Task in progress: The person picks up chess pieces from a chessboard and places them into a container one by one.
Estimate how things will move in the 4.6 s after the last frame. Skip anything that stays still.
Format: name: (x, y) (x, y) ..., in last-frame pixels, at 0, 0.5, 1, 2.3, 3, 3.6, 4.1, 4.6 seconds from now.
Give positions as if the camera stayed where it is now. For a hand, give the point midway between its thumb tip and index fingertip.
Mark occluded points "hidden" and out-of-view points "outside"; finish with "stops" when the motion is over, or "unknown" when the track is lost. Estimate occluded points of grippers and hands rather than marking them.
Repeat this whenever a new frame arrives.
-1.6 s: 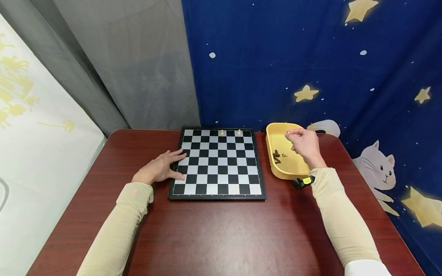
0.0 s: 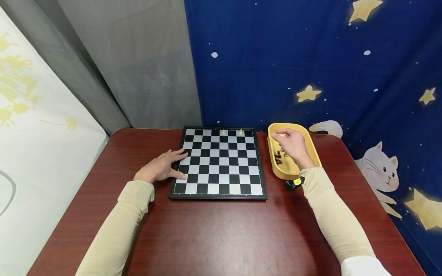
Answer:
right hand: (270, 134) (259, 130) (250, 126) (240, 125) (238, 129) stops

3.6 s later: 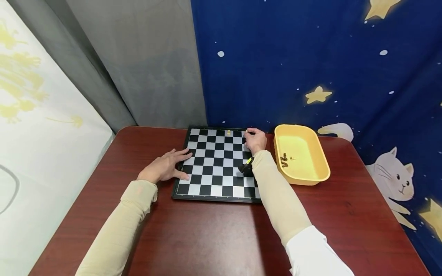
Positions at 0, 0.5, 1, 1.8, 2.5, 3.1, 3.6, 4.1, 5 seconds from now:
white chess piece: (246, 133) (246, 134) (246, 134) (244, 133) (246, 126) (251, 126) (261, 129) (277, 132) hidden
right hand: (242, 130) (241, 132) (241, 132) (241, 130) (242, 124) (246, 123) (257, 127) (273, 131) (294, 137)

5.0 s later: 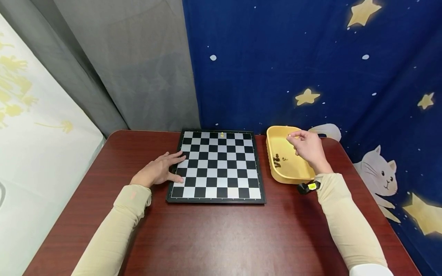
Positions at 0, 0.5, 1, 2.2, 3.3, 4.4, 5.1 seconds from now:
right hand: (285, 138) (286, 138) (282, 137) (250, 124) (230, 124) (219, 129) (217, 132)

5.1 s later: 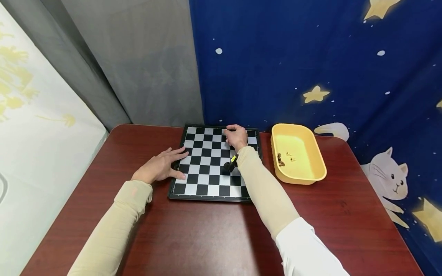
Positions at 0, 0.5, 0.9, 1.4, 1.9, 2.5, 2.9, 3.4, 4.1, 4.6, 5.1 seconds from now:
white chess piece: (224, 133) (225, 132) (226, 131) (224, 131) (226, 124) (227, 124) (229, 128) (237, 132) (261, 126) (287, 131) (297, 136)
right hand: (221, 129) (220, 130) (220, 129) (220, 129) (222, 122) (223, 123) (226, 126) (234, 131) (258, 126) (285, 130) (294, 135)

